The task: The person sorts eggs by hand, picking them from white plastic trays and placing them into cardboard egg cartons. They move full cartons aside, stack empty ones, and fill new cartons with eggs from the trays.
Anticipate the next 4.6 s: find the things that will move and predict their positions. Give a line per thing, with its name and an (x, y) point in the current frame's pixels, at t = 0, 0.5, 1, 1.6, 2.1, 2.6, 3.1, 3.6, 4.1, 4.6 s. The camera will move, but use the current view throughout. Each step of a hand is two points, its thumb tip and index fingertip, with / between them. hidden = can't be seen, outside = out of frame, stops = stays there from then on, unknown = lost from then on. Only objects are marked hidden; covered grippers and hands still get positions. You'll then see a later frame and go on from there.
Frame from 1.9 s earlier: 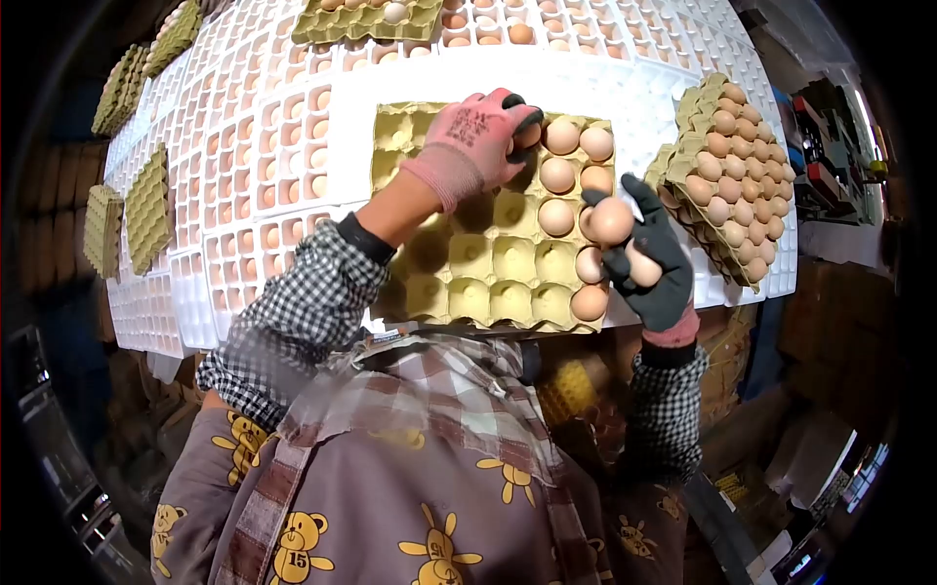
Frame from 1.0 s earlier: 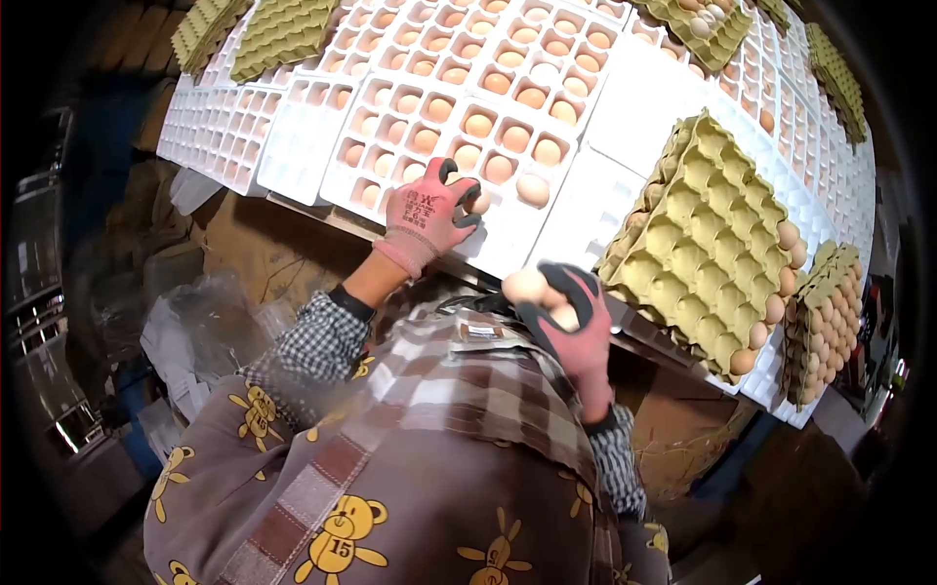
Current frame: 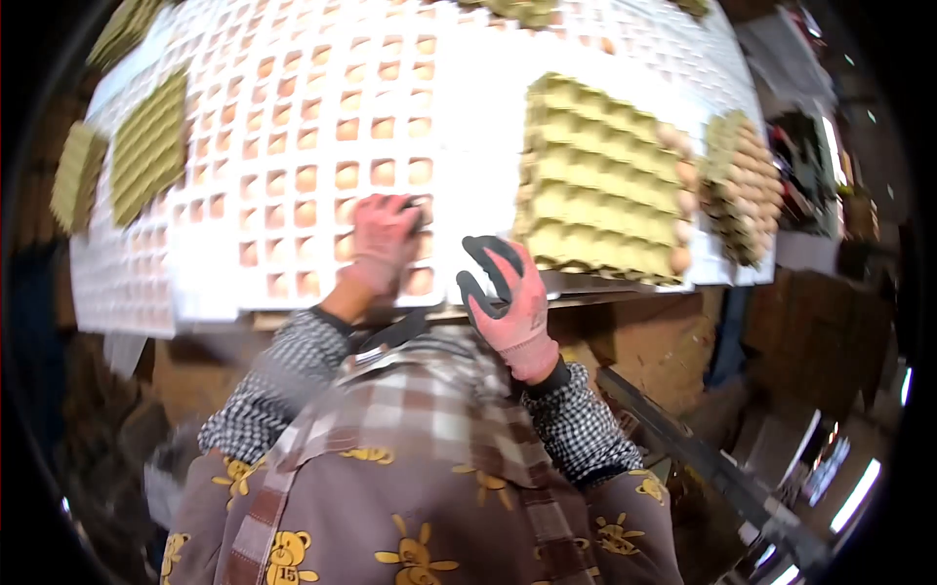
green cardboard egg tray: (608, 181) (608, 181) (608, 181) (608, 181) (608, 181) (608, 181) (608, 181) (606, 167) (121, 106) (135, 148)
handful of brown eggs: hidden (703, 210) (730, 215) (716, 295) (418, 294) (208, 259) (206, 259) hidden hidden hidden
handful of brown eggs: (684, 142) (684, 142) (688, 148) (706, 198) (240, 301) (190, 303) (212, 309) hidden hidden hidden
left hand: (413, 235)/(415, 215) (657, 142)/(672, 115) (686, 159)/(690, 136) (681, 252)/(684, 226) (268, 304)/(239, 291) (201, 301)/(185, 288) (217, 312)/(202, 297) (392, 233)/(395, 181) (131, 152)/(116, 121) (167, 123)/(165, 120)
right hand: (475, 283)/(490, 238) (698, 213)/(704, 197) (736, 214)/(722, 196) (729, 295)/(718, 271) (429, 309)/(409, 273) (214, 272)/(199, 248) (218, 275)/(203, 242) (584, 278)/(605, 223) (445, 224)/(425, 168) (369, 311)/(363, 264)

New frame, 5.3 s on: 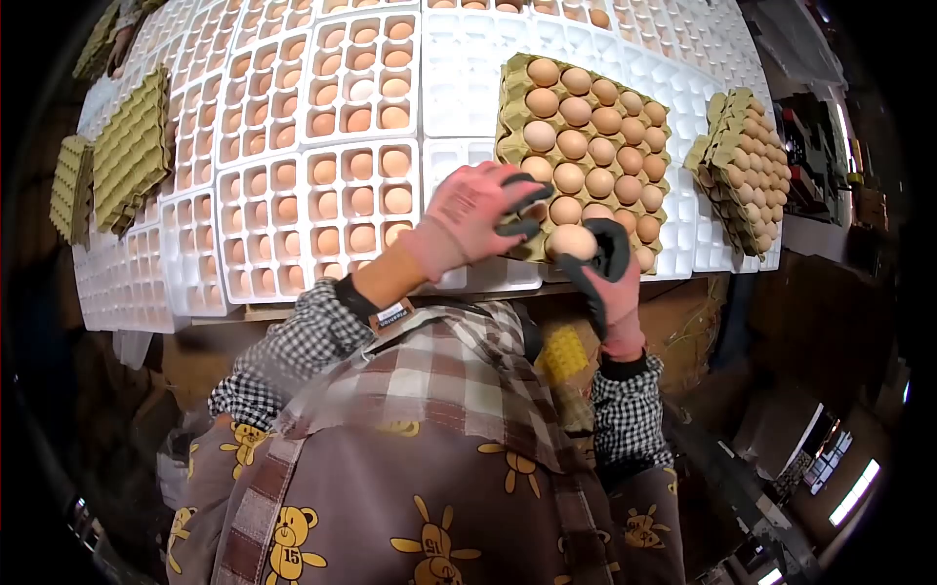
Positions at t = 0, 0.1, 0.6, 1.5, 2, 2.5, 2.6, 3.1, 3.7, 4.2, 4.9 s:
green cardboard egg tray: (586, 164) (586, 164) (586, 164) (586, 164) (586, 164) (586, 164) (586, 164) (579, 162) (418, 135) (302, 149) (302, 149)
handful of brown eggs: (571, 244) (604, 247) (622, 254) (348, 215) (165, 240) (373, 82) (423, 48) (443, 20) hidden hidden hidden
handful of brown eggs: (536, 173) (537, 175) (538, 128) (179, 289) (173, 281) (187, 295) (190, 298) hidden hidden hidden hidden
handful of brown eggs: hidden hidden hidden hidden hidden hidden hidden hidden hidden (369, 187) (382, 114)
handful of brown eggs: hidden hidden hidden hidden hidden hidden hidden hidden hidden (302, 211) (301, 141)
left hand: (503, 209)/(520, 181) (519, 215)/(539, 187) (533, 154)/(544, 114) (178, 276)/(164, 266) (188, 297)/(167, 292) (190, 310)/(170, 293) (201, 306)/(180, 292) (493, 155)/(468, 136) (309, 136)/(310, 134) (329, 250)/(308, 207) (302, 180)/(299, 138)
right hand: (575, 264)/(584, 230) (613, 255)/(612, 229) (612, 254)/(613, 228) (334, 212)/(331, 195) (169, 253)/(166, 236) (364, 79)/(365, 70) (409, 51)/(419, 33) (661, 121)/(669, 113) (532, 141)/(533, 117) (396, 226)/(359, 181) (376, 115)/(359, 93)

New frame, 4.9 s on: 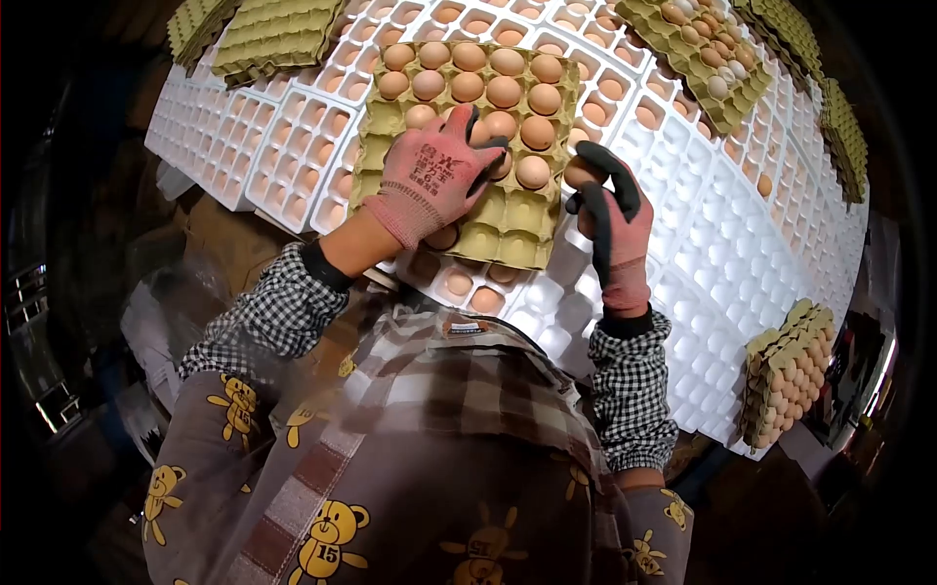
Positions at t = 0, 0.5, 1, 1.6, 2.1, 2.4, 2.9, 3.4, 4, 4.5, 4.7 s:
handful of brown eggs: (584, 190) (647, 223) (650, 204) hidden hidden hidden hidden hidden hidden hidden hidden
handful of brown eggs: (490, 149) (622, 188) (630, 168) hidden hidden hidden hidden hidden hidden hidden hidden
handful of brown eggs: hidden hidden hidden (589, 130) (575, 71) (640, 103) (695, 158) hidden hidden hidden hidden
handful of brown eggs: hidden hidden hidden (458, 90) (506, 52) (507, 50) (687, 140) (710, 171) (633, 168) hidden hidden
left hand: (468, 185)/(491, 146) (596, 212)/(608, 192) (638, 199)/(652, 167) (484, 102)/(484, 64) (495, 69)/(510, 49) (498, 65)/(513, 37) (681, 154)/(690, 133) (702, 181)/(722, 163) (620, 184)/(631, 160) (491, 276)/(494, 237) (394, 217)/(395, 178)
right hand: (578, 187)/(575, 154) (633, 237)/(661, 215) (655, 204)/(678, 180) (576, 124)/(578, 110) (572, 77)/(571, 51) (622, 117)/(649, 97) (687, 162)/(701, 146) (761, 197)/(773, 196) (753, 186)/(766, 178) (747, 187)/(755, 173) (565, 247)/(579, 199)

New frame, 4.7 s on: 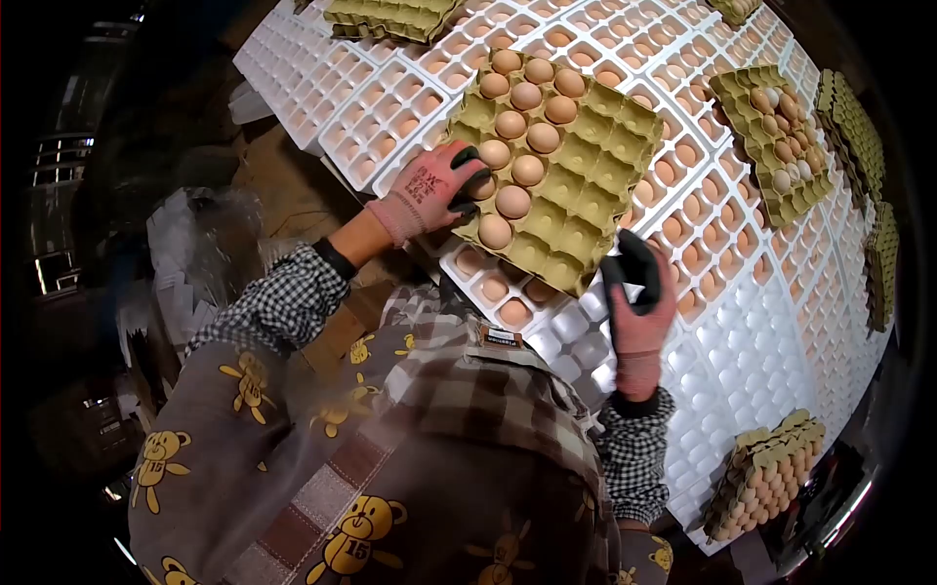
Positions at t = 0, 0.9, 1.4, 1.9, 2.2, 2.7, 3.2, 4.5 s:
handful of brown eggs: hidden (544, 230) (551, 185) (713, 369) (732, 375) hidden hidden hidden
handful of brown eggs: (482, 178) (505, 101) (455, 120) (635, 283) (721, 343) (750, 283) hidden hidden
handful of brown eggs: hidden hidden hidden hidden hidden hidden (562, 84) (730, 205)
handful of brown eggs: hidden hidden hidden hidden hidden hidden (541, 126) (528, 55)
left hand: (458, 203)/(473, 167) (488, 138)/(511, 104) (439, 112)/(468, 108) (628, 289)/(638, 265) (703, 354)/(727, 334) (737, 314)/(756, 286) (530, 139)/(536, 100) (522, 66)/(533, 42)
right hand: (608, 280)/(633, 240) (536, 230)/(552, 214) (539, 175)/(553, 139) (696, 357)/(720, 359) (723, 380)/(745, 366) (739, 342)/(759, 332) (696, 229)/(716, 207) (714, 201)/(732, 198)

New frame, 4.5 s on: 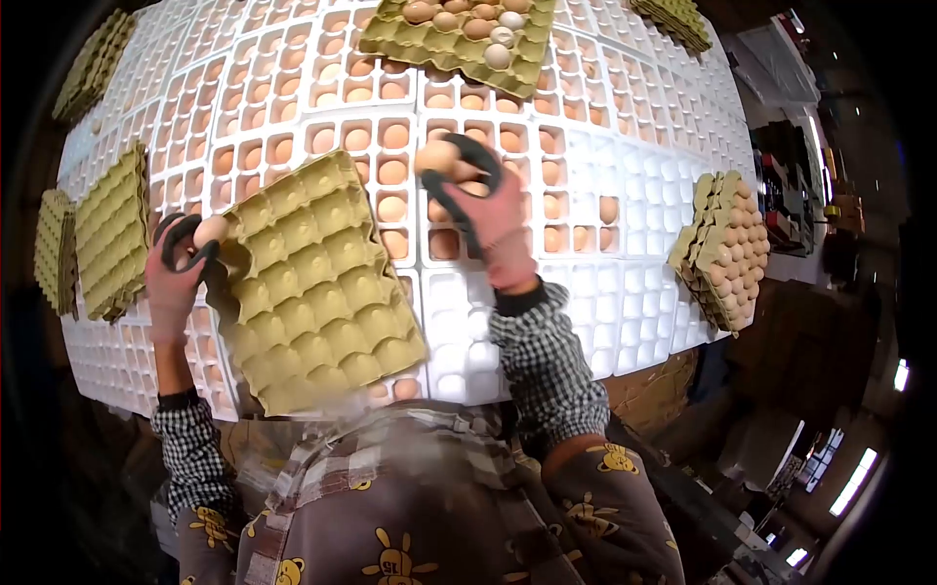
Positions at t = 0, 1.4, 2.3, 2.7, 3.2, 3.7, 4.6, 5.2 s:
green cardboard egg tray: (315, 285) (315, 285) (315, 285) (293, 299) (77, 250) (109, 248) (117, 257) (117, 257)
handful of brown eggs: (451, 165) (586, 207) hidden hidden hidden hidden hidden hidden
brown egg: hidden (251, 246) (474, 383) (520, 294) hidden hidden hidden hidden
handful of brown eggs: hidden hidden hidden hidden hidden hidden (435, 388) (392, 316)
handful of brown eggs: hidden hidden hidden hidden hidden hidden (323, 402) (352, 318)
left hand: (211, 249)/(198, 220) (493, 307)/(492, 267) (442, 388)/(435, 336) (334, 404)/(318, 370) (110, 237)/(83, 225) (148, 231)/(130, 219) (348, 408)/(332, 380) (344, 344)/(351, 307)
right hand: (430, 186)/(450, 152) (580, 208)/(582, 190) (473, 362)/(471, 329) (505, 302)/(506, 273) (502, 304)/(505, 272) (488, 303)/(499, 269) (420, 386)/(414, 364) (392, 343)/(392, 303)

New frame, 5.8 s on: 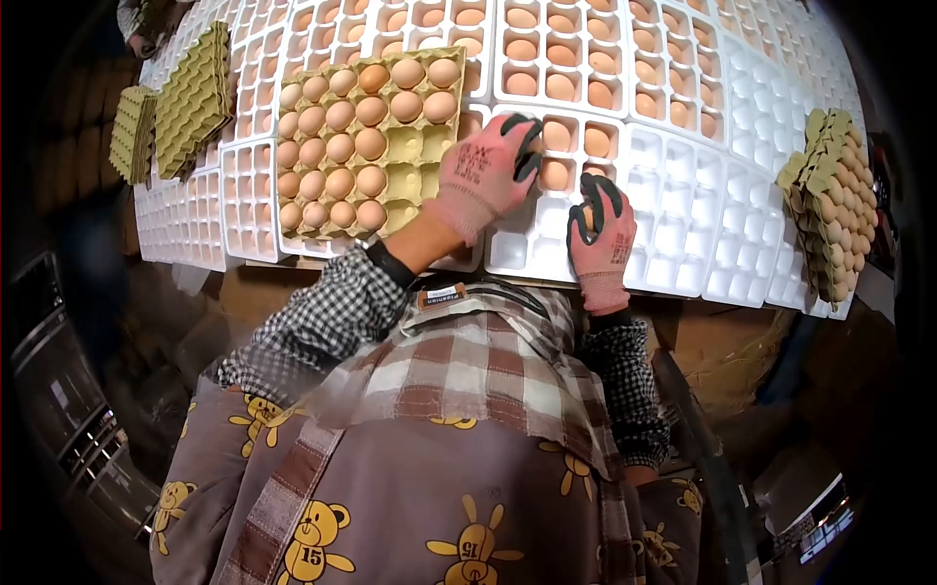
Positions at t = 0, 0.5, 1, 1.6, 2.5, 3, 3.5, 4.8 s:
green cardboard egg tray: (369, 146) (369, 146) (369, 146) (369, 146) (369, 146) (369, 146) (426, 138) (457, 119)
handful of brown eggs: hidden hidden (436, 103) (412, 66) (655, 230) (658, 149) hidden hidden
handful of brown eggs: hidden hidden (284, 92) (347, 87) (547, 257) (522, 253) hidden hidden
handful of brown eggs: hidden hidden hidden hidden hidden hidden (433, 210) (527, 194)
handful of brown eggs: hidden hidden hidden hidden hidden hidden (369, 201) (421, 170)
left hand: (528, 166)/(531, 127) (529, 179)/(533, 136) (306, 86)/(312, 69) (350, 122)/(366, 103) (524, 283)/(547, 245) (349, 191)/(321, 157) (311, 149)/(321, 147) (401, 207)/(417, 179)
right hand: (572, 214)/(592, 178) (571, 217)/(585, 186) (439, 105)/(441, 80) (405, 71)/(410, 41) (640, 230)/(664, 207) (658, 152)/(672, 117) (543, 175)/(558, 128) (537, 179)/(523, 152)

